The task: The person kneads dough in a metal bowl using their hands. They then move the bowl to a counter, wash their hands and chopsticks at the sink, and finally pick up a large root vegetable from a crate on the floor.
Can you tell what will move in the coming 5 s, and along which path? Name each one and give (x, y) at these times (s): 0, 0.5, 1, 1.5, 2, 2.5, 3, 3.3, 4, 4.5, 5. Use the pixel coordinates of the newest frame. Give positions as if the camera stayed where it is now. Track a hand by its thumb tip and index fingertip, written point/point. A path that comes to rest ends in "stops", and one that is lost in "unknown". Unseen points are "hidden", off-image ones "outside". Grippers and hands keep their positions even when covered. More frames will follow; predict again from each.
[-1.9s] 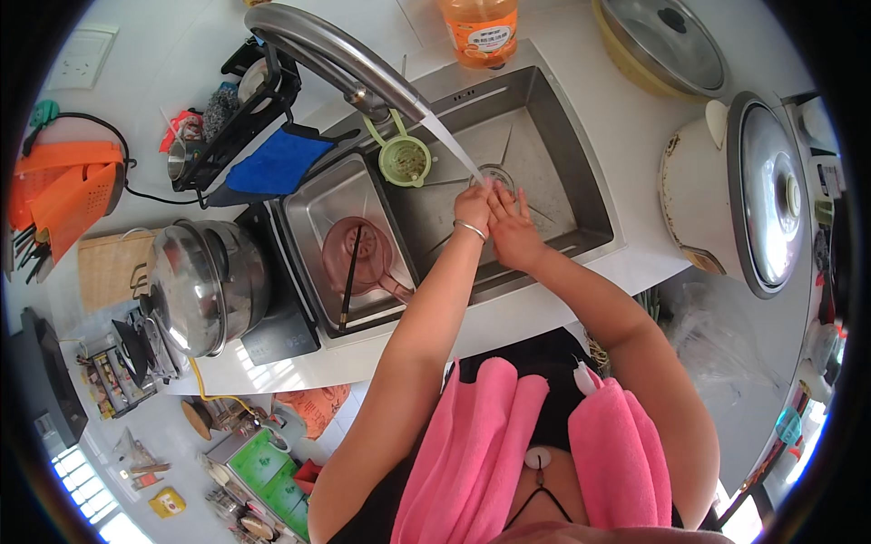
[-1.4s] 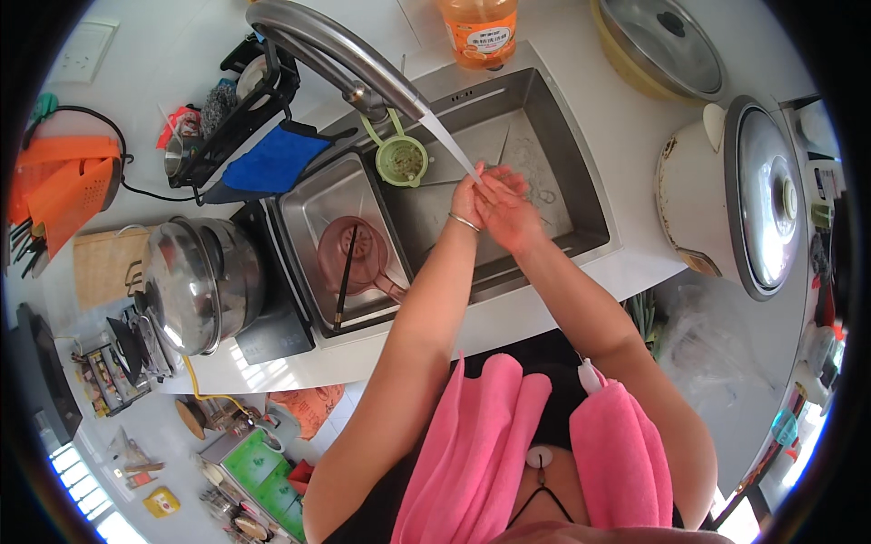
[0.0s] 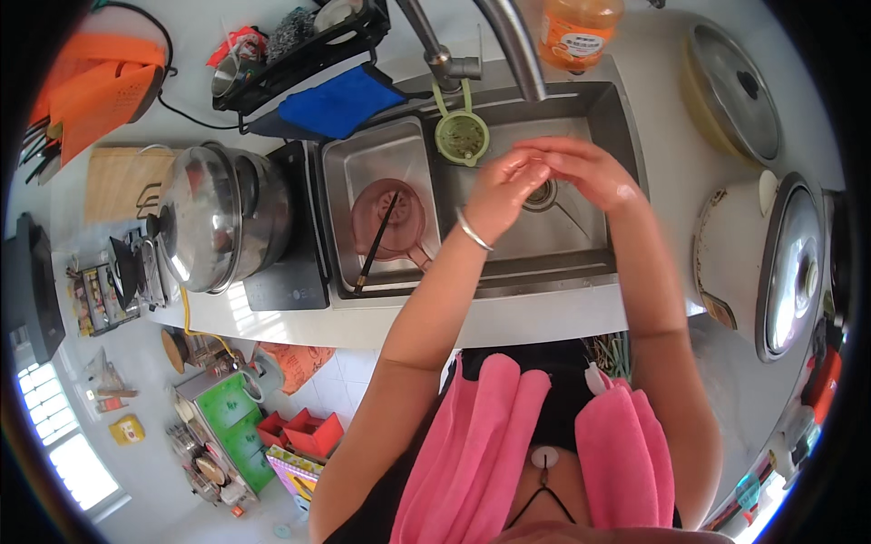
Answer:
pair of black chopsticks: (377, 241) (381, 223) (448, 239) (94, 279) hidden (47, 130) hidden hidden hidden hidden hidden
left hand: (539, 167)/(548, 165) (384, 228)/(377, 222) (453, 236)/(459, 249) (139, 232)/(139, 223) unknown
right hand: (547, 158)/(521, 150) (548, 233)/(554, 218) (450, 201)/(440, 206) (560, 251)/(564, 247) (558, 250)/(563, 252) (551, 258)/(555, 259) (570, 239)/(554, 223) (537, 236)/(521, 230) (631, 398)/(631, 390) (537, 472)/(537, 469) (503, 499)/(505, 496)

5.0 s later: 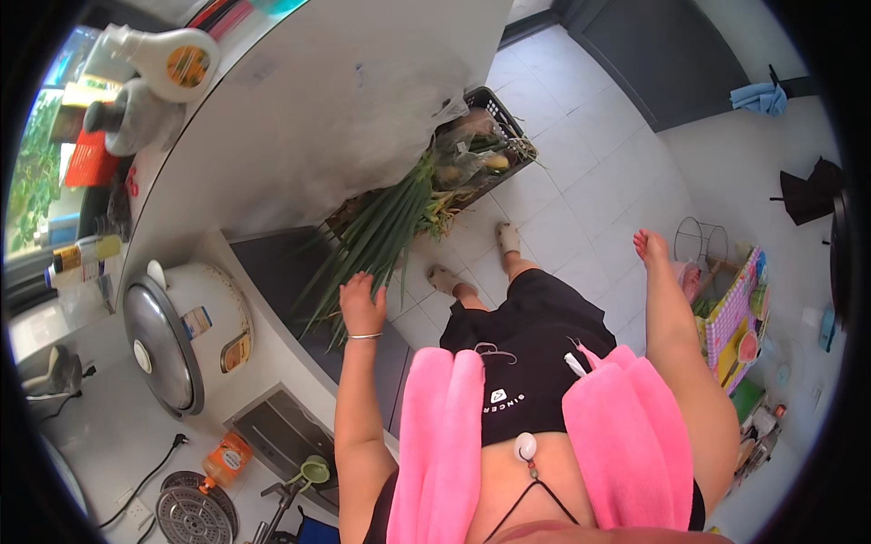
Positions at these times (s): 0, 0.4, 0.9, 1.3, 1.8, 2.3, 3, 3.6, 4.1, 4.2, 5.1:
clear plastic bag of cucumbers: (465, 156) (465, 156) (465, 156) (465, 156) (468, 161) (466, 158) (473, 158) (476, 152) (486, 143) stops
clear plastic bag of yellow potatoes: (497, 162) (497, 162) (497, 162) (497, 162) (497, 162) (497, 162) (497, 162) (497, 162) (472, 165) (472, 165) (466, 179)
left hand: (382, 291)/(370, 276) (443, 271)/(431, 257) (490, 218)/(480, 209) (490, 187)/(480, 187) (483, 185)/(482, 181) (469, 197)/(470, 193) (461, 183)/(462, 174) (481, 190)/(476, 180) (486, 182)/(471, 184) (483, 184)/(469, 184) (440, 195)/(447, 186)
right hand: (643, 231)/(639, 229) (615, 214)/(611, 217) (608, 178)/(603, 179) (544, 198)/(541, 201) (493, 148)/(499, 137) (493, 169)/(490, 161) (471, 209)/(464, 204) (511, 152)/(508, 145) (502, 177)/(504, 177) stops

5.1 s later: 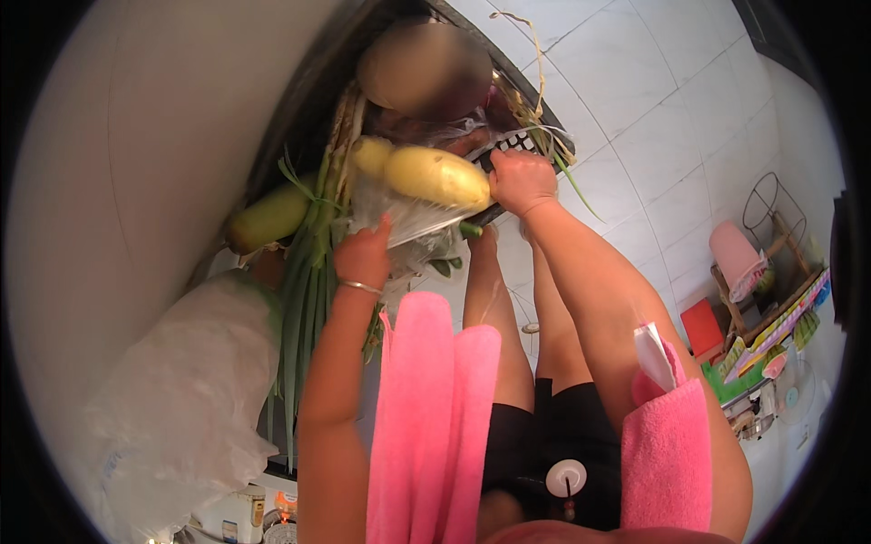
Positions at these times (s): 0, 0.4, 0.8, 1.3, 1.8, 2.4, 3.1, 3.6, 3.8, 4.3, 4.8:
clear plastic bag of yellow potatoes: (425, 177) (415, 194) (407, 192) (424, 207) stops
left hand: (375, 247)/(386, 218) (355, 252)/(372, 223) (359, 246)/(368, 217) (484, 154)/(489, 131) (482, 135)/(480, 135) (433, 129)/(434, 125) (448, 147)/(436, 139) (467, 136)/(458, 133) (476, 139)/(465, 128) (490, 145)/(487, 131) (457, 158)/(455, 156)
right hand: (496, 169)/(502, 167) (495, 172)/(502, 171) (450, 206)/(455, 196) (454, 221)/(462, 219) (451, 224)/(458, 219) (450, 219)/(460, 217) (451, 220)/(462, 220) stops

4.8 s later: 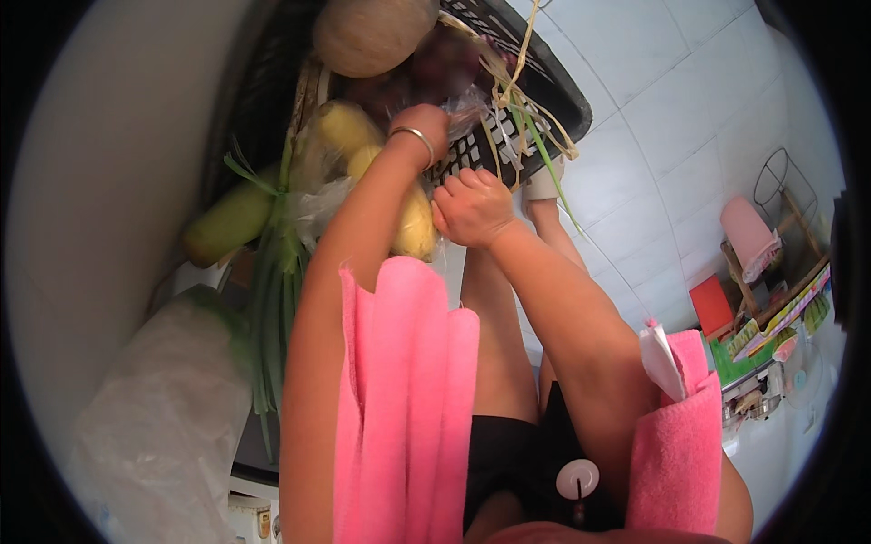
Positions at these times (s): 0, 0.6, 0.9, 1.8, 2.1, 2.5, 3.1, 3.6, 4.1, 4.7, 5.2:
clear plastic bag of reddish sweet potatoes: (438, 114) (405, 121) (403, 117) (409, 110) (415, 106) stops
round tan pumpkin: (376, 30) (376, 30) (376, 30) (376, 30) (376, 30) (374, 16) (381, 27) (386, 32) (388, 33) (328, 113) (364, 395)
left hand: (438, 132)/(436, 130) (349, 154)/(345, 155) (345, 145)/(340, 145) (327, 134)/(330, 135) (367, 102)/(347, 79) (410, 42)/(328, 14) (454, 72)/(386, 50) (334, 46)/(322, 54) (326, 7)/(339, 25) (219, 144)/(281, 77) unknown
right hand: (438, 206)/(449, 205) (437, 206)/(449, 206) (438, 205)/(449, 206) (432, 208)/(442, 208) (438, 206)/(447, 205) (437, 206)/(447, 206) (439, 207)/(449, 205) (439, 195)/(440, 187) outside/(438, 12) (393, 207)/(403, 87) (674, 455)/(664, 429)

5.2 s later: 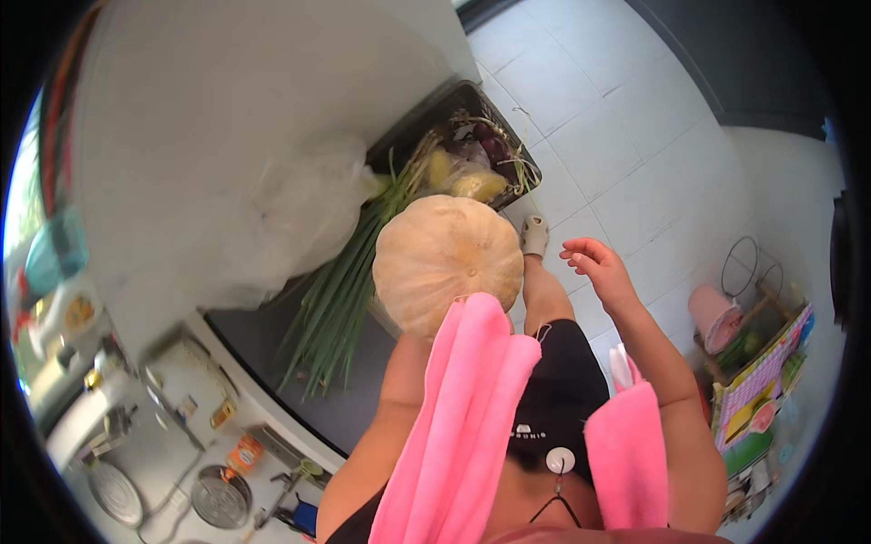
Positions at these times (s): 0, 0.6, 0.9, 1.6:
round tan pumpkin: (422, 248) (378, 421) (361, 491) (367, 530)
right hand: (572, 256)/(562, 245) (533, 372)/(522, 358) (453, 445)/(442, 424) (365, 533)/(352, 499)

